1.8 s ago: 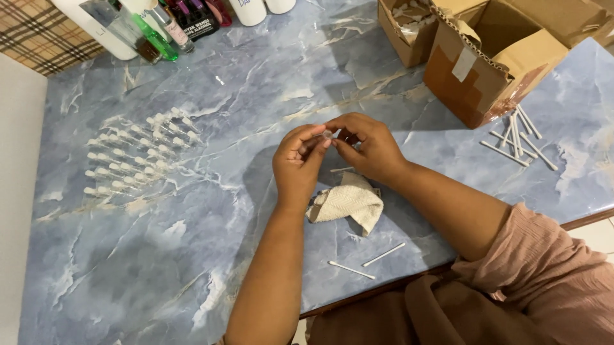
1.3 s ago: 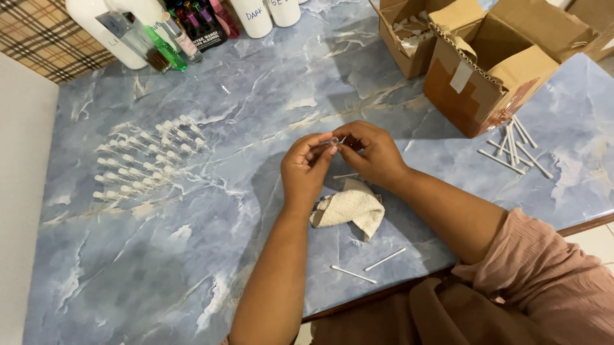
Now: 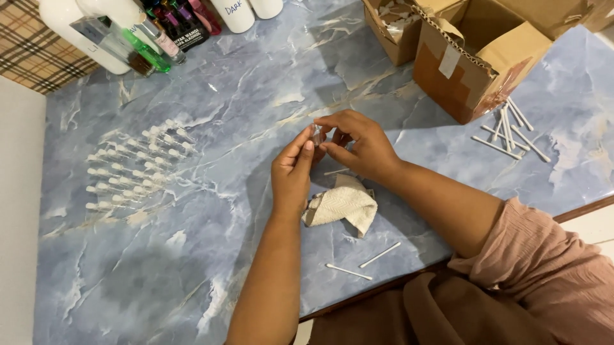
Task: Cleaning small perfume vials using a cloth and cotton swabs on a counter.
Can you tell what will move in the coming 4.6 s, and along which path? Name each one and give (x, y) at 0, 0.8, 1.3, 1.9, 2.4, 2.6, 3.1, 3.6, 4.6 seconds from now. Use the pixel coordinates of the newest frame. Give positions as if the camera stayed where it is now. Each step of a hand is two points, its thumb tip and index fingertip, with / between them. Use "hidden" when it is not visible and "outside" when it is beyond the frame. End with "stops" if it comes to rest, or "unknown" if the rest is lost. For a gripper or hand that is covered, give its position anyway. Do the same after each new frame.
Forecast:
left hand: (310, 141)/(309, 124) (312, 141)/(307, 127) (317, 144)/(306, 130) (324, 148)/(319, 130) stops
right hand: (322, 143)/(317, 118) (322, 143)/(318, 120) (324, 138)/(317, 120) (333, 134)/(323, 124) (324, 143)/(317, 126) (327, 136)/(322, 122) (326, 136)/(322, 120) stops

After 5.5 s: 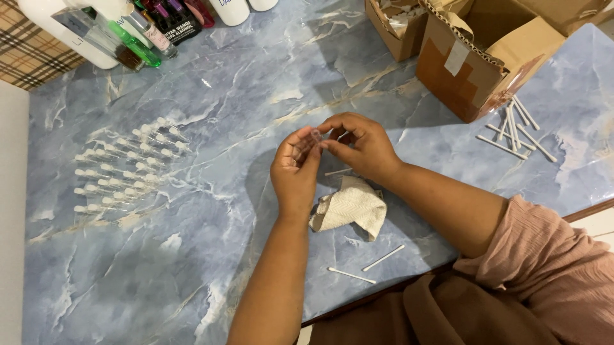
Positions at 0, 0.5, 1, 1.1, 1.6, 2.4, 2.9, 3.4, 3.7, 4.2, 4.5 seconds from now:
small clear glass vial: (313, 138) (314, 133) (313, 140) (311, 133) (314, 139) (316, 133) (290, 135) (292, 137) (292, 139) (308, 138) (315, 143)
cream cloth: (352, 206) (352, 206) (352, 206) (352, 206) (352, 206) (352, 206) (352, 206) (352, 206) (351, 213) (347, 132) (347, 131)
left hand: (320, 146)/(307, 128) (313, 143)/(302, 120) (317, 144)/(302, 123) (314, 143)/(303, 123) (315, 144)/(310, 125) (318, 144)/(312, 125) (301, 138)/(287, 124) (301, 139)/(291, 125) (302, 140)/(292, 126) (316, 142)/(306, 127) (327, 147)/(315, 130)
right hand: (322, 144)/(321, 129) (325, 137)/(320, 122) (323, 139)/(318, 127) (324, 140)/(319, 124) (321, 141)/(319, 127) (322, 137)/(320, 129) (329, 160)/(328, 152) (333, 205)/(331, 191) (334, 213)/(330, 203) (352, 101)/(360, 94) (351, 103)/(358, 97)

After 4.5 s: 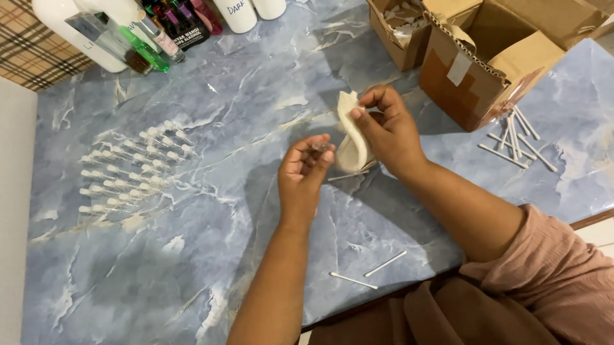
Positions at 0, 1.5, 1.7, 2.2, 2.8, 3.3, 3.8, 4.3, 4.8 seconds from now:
cream cloth: (351, 137) (331, 160) (330, 162) (333, 162) (332, 163) (332, 163) stops
left hand: (331, 152)/(320, 135) (325, 151)/(317, 137) (324, 150)/(316, 137) (324, 148)/(320, 135) (320, 147)/(310, 133) stops
right hand: (355, 110)/(362, 104) (327, 147)/(329, 140) (328, 145)/(330, 140) (333, 138)/(336, 134) stops

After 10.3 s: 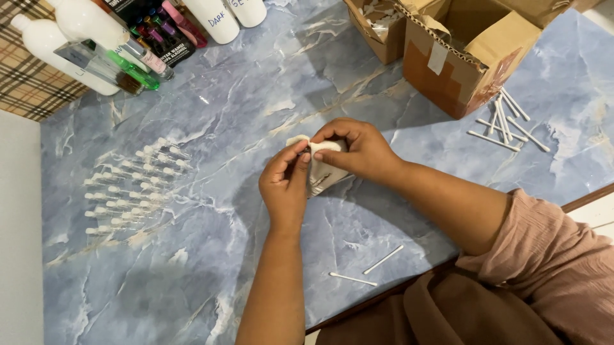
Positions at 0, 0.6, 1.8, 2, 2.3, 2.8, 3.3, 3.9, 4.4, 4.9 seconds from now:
cream cloth: (323, 166) (322, 163) (340, 225) (342, 213) stops
white cotton swab: (344, 178) (344, 178) hidden hidden (344, 178) (332, 136) (325, 143) (320, 156) stops
left hand: (307, 153)/(303, 141) (299, 150)/(294, 136) (308, 154)/(301, 139) (308, 155)/(301, 139) (311, 154)/(302, 137) (308, 154)/(301, 138) (307, 157)/(304, 142) (317, 160)/(312, 141) stops
right hand: (316, 158)/(317, 142) (315, 152)/(315, 139) (330, 225)/(321, 215) (321, 194)/(320, 183) (359, 179)/(357, 171) (350, 134)/(348, 133) (340, 139)/(339, 135) (332, 146)/(338, 152) (333, 152)/(333, 152) (338, 146)/(340, 148)

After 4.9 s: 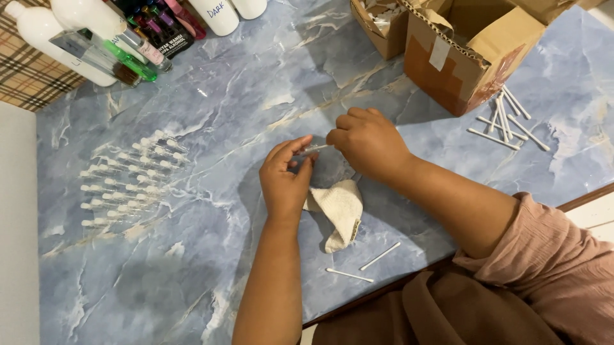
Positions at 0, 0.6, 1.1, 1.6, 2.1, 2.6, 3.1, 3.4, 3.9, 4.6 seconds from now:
small clear glass vial: (305, 151) (307, 153) (307, 152) (308, 152) (306, 153) (306, 152) (308, 151) (307, 153) (306, 150) (290, 144)
white cotton swab: (319, 148) (321, 151) (318, 150) (320, 150) (320, 150) (320, 146) (321, 149) (320, 149) (322, 145) (330, 138)
left hand: (314, 157)/(310, 137) (315, 159)/(312, 138) (316, 158)/(312, 138) (316, 158)/(312, 138) (316, 158)/(312, 138) (316, 158)/(311, 137) (316, 158)/(311, 137) (314, 158)/(310, 137) (314, 157)/(310, 137) (295, 147)/(290, 130)

